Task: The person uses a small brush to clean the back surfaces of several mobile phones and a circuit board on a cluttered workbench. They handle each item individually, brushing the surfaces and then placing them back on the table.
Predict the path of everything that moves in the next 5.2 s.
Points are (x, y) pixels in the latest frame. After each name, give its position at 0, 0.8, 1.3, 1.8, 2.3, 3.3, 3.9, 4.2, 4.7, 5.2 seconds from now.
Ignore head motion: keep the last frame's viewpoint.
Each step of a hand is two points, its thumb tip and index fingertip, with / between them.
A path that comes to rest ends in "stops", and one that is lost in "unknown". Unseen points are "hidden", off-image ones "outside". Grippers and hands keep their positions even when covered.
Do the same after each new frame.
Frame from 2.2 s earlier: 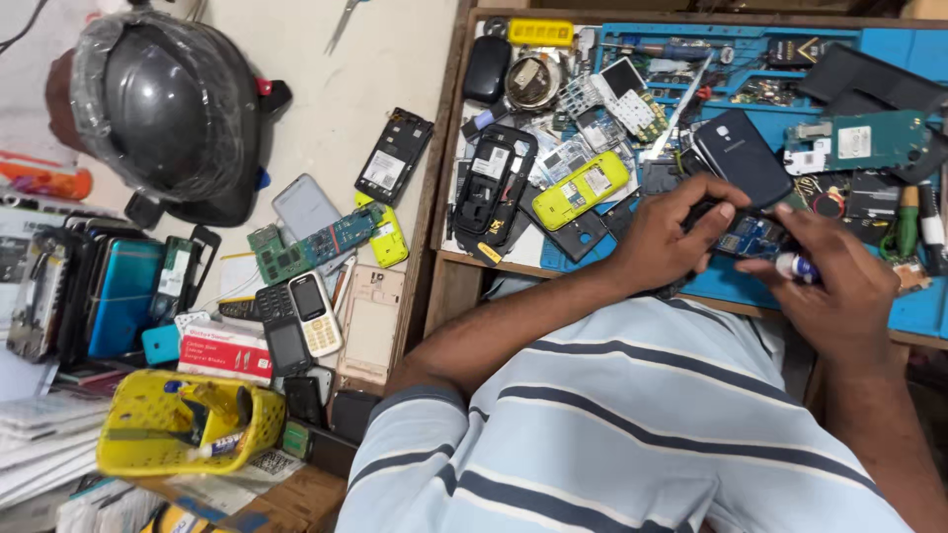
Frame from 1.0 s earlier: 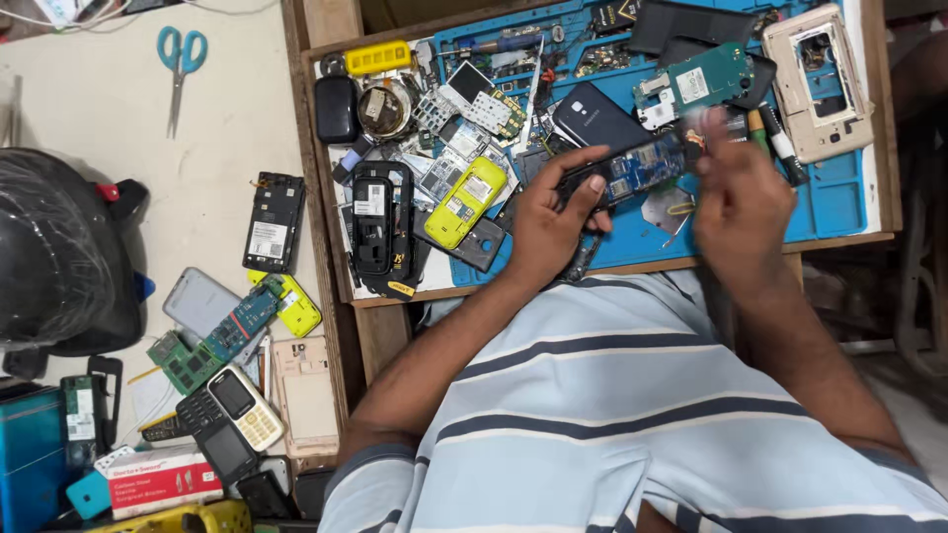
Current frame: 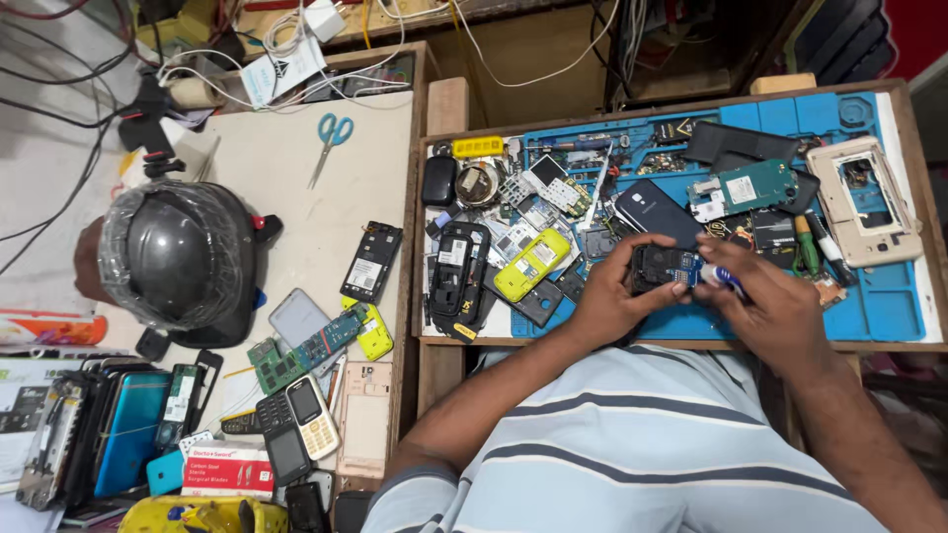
blue and pink toothbrush: (726, 278) (826, 250) (800, 235) (781, 237) (758, 241) (729, 241) (784, 266) stops
black phone front housing: (670, 268) (668, 272) (664, 271) (664, 271) (664, 267) (660, 274) (633, 287) stops
blue circuit board: (678, 268) (781, 209) (753, 231) (744, 231) (735, 230) (745, 230) stops
left hand: (678, 290)/(668, 245) (672, 286)/(654, 243) (669, 280)/(654, 244) (670, 279)/(655, 243) (669, 276)/(654, 242) (664, 276)/(659, 245) (615, 263)/(631, 257) (618, 258)/(633, 254) stops
right hand: (698, 286)/(705, 250) (802, 241)/(807, 243) (784, 240)/(799, 238) (763, 247)/(782, 223) (759, 253)/(775, 233) (720, 254)/(732, 233) (563, 218)/(554, 185) (561, 197)/(559, 153) (560, 182)/(557, 151) (544, 180)/(545, 149)

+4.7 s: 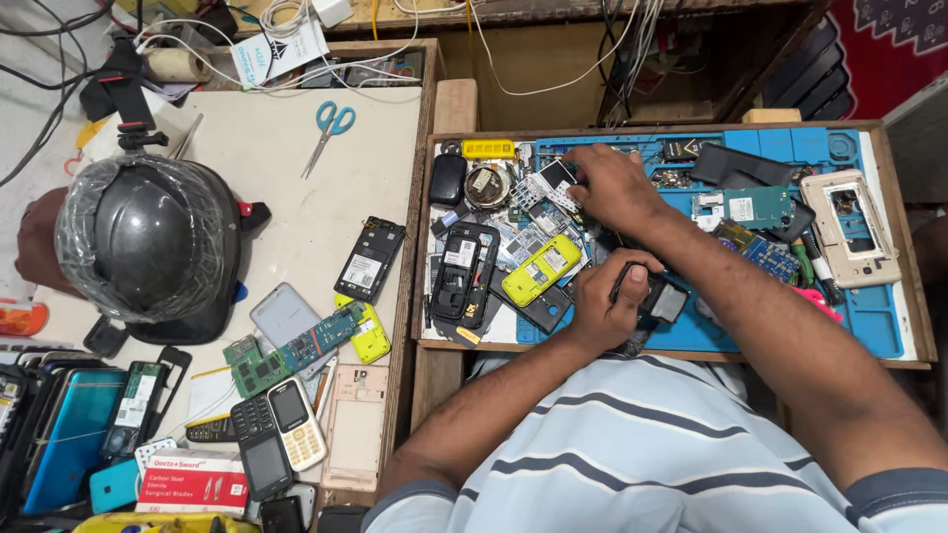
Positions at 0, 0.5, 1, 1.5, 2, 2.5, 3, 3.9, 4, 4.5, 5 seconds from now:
black phone front housing: (655, 296) (653, 294) (654, 294) (654, 286) (653, 283) (657, 280) (658, 276) (654, 279) (653, 277) (658, 270) (674, 250)
green circuit board with screen: (563, 184) (559, 184) (585, 193) (707, 218) (723, 229) (697, 244) (747, 222) (661, 272) (657, 273) (661, 263) (671, 250)
white keypad membrane: (564, 195) (555, 195) (576, 199) (675, 210) (688, 208) (675, 208) (686, 209) stops
left hand: (642, 268)/(652, 267) (641, 265)/(652, 264) (640, 264)/(652, 265) (632, 254)/(647, 258) (623, 248)/(641, 251) (627, 249)/(649, 247) (621, 243)/(646, 245) (604, 240)/(637, 243) (605, 240)/(639, 246) (614, 244)/(637, 244) (635, 249)/(637, 234)
right hand: (571, 192)/(570, 161) (555, 189)/(557, 159) (584, 195)/(593, 178) (688, 209)/(691, 193) (718, 214)/(712, 197) (698, 228)/(690, 211) (749, 208)/(726, 198) (671, 264)/(658, 244) (666, 265)/(658, 244) (663, 262)/(667, 246) (676, 238)/(689, 214)

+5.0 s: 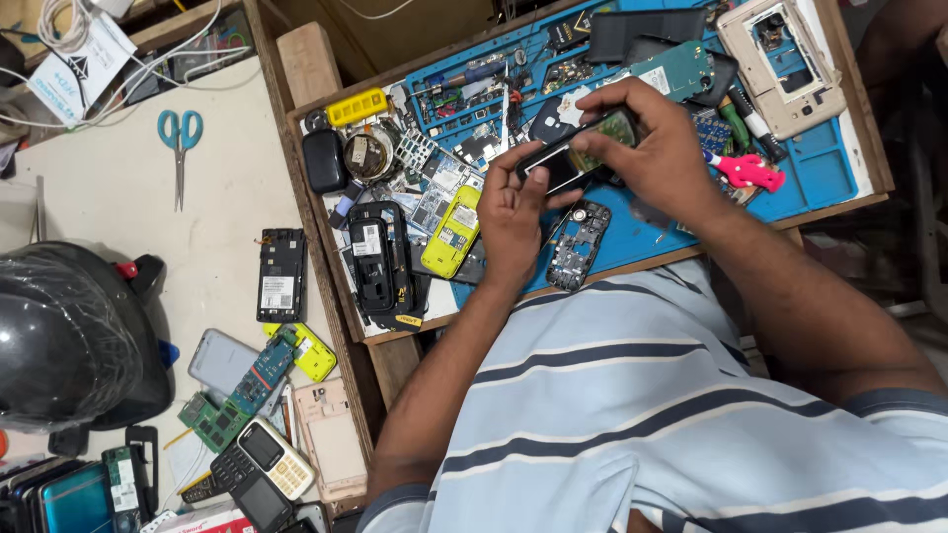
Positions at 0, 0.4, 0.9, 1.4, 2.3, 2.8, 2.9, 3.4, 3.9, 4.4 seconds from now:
black phone front housing: (581, 154) (570, 150) (567, 157) (557, 151) (555, 153) (561, 160) (561, 160) (563, 160) (580, 155) (582, 154)
green circuit board with screen: (578, 155) (570, 150) (564, 157) (557, 151) (549, 154) (551, 161) (552, 161) (555, 161) (574, 158) (577, 154)
left hand: (538, 168)/(538, 146) (525, 164)/(530, 143) (515, 165)/(519, 146) (520, 163)/(516, 142) (522, 161)/(512, 140) (530, 166)/(523, 142) (530, 166)/(525, 143) (536, 166)/(532, 146) (557, 177)/(555, 156) (563, 179)/(568, 156)
right hand: (577, 142)/(584, 107) (601, 128)/(589, 104) (599, 159)/(581, 122) (594, 141)/(580, 112) (592, 175)/(572, 119) (586, 195)/(572, 132) (586, 194)/(573, 130) (592, 182)/(586, 113) (599, 159)/(592, 119) (610, 144)/(600, 101)

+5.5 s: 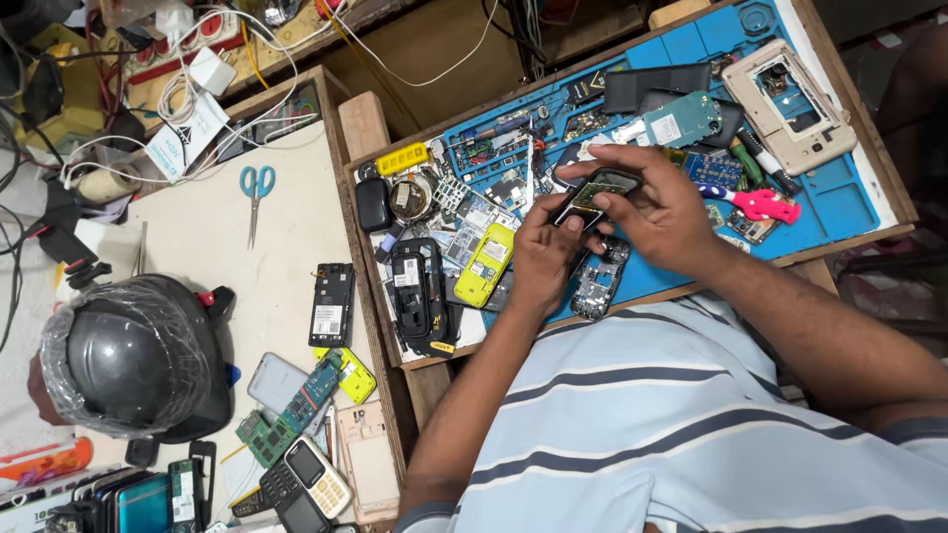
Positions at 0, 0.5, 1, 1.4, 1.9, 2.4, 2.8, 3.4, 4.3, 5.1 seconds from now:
blue and pink toothbrush: (738, 198) (738, 198) (738, 198) (738, 198) (738, 198) (738, 198) (738, 198) (738, 198) (688, 222) (651, 277)
black phone front housing: (595, 200) (597, 198) (596, 198) (600, 209) (604, 234) (625, 205) (704, 130) (663, 153) stops
green circuit board with screen: (591, 201) (594, 200) (595, 198) (599, 209) (609, 235) (629, 204) (707, 129) (667, 153) stops
yellow phone with open back: (486, 265) (486, 265) (486, 265) (486, 265) (486, 265) (486, 265) (486, 265) (486, 265) (486, 265) (542, 239)
left hand: (579, 216)/(579, 201) (583, 218)/(583, 206) (581, 217)/(579, 215) (579, 220)/(580, 212) (592, 222)/(581, 206) (575, 222)/(559, 187) (583, 236)/(568, 233) (593, 255)/(537, 186) (560, 263)/(512, 205) (513, 256)/(500, 213)
right hand: (606, 202)/(596, 150) (613, 194)/(594, 149) (612, 185)/(595, 151) (618, 205)/(607, 149) (620, 262)/(614, 212) (642, 239)/(636, 200) (709, 165)/(718, 131) (691, 192)/(707, 133) (700, 207)/(693, 181) (648, 236)/(632, 215)

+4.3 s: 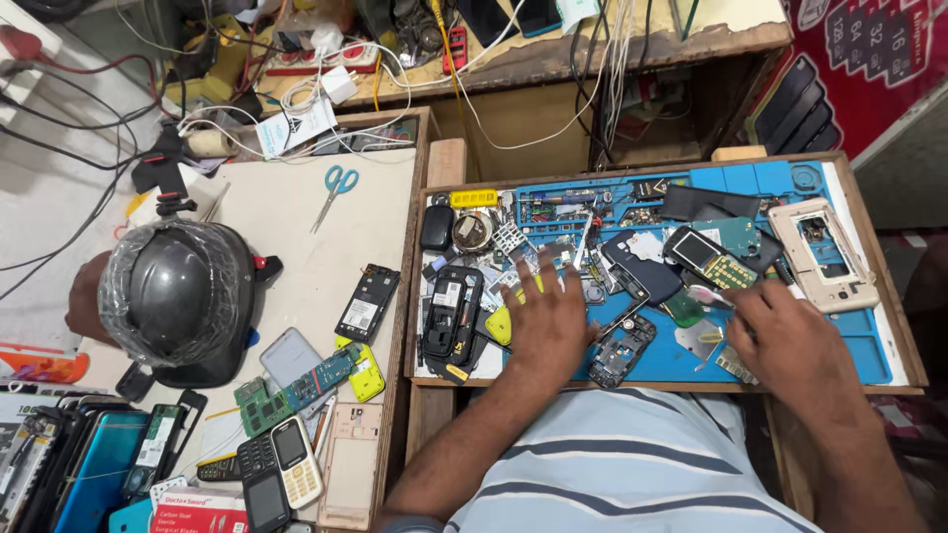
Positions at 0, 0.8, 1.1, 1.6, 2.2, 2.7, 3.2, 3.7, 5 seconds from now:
blue and pink toothbrush: (729, 303) (694, 326) (673, 328) (692, 324) (666, 329) (665, 312) (627, 329) (644, 319) (629, 328)
yellow phone with open back: (518, 311) (587, 299) (618, 294) (628, 316) (627, 312) (623, 299) (608, 288) (603, 290) (602, 282)
left hand: (594, 334)/(567, 270) (555, 313)/(555, 272) (629, 321)/(621, 258) (620, 287)/(615, 281) (625, 297)/(613, 280) (624, 293)/(644, 283) (592, 279)/(628, 272) (590, 272)/(621, 267) (585, 268)/(621, 259)
right hand: (732, 321)/(730, 298) (682, 330)/(671, 308) (676, 336)/(659, 314) (682, 334)/(672, 310) (653, 341)/(657, 306) (668, 329)/(666, 294) (659, 354)/(623, 321) (667, 343)/(637, 307) (665, 340)/(629, 313)

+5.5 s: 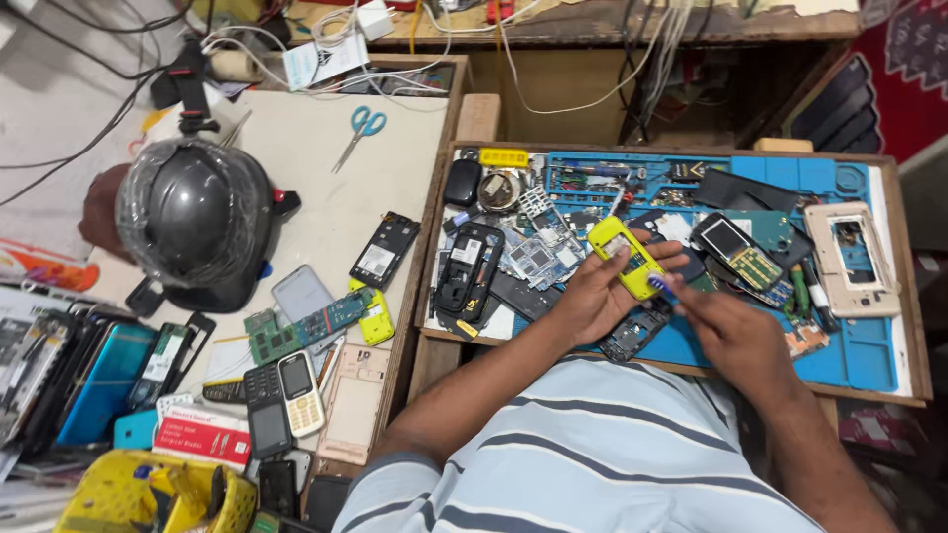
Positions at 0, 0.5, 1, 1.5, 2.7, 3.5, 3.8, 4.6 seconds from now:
blue and pink toothbrush: (671, 298) (659, 302) (669, 292) (659, 297) (668, 296) (688, 282) (686, 279) (679, 290)
right hand: (681, 318)/(665, 284) (686, 320)/(664, 284) (691, 323)/(657, 283) (681, 324)/(655, 283) (686, 325)/(665, 283) (689, 314)/(679, 265) stops

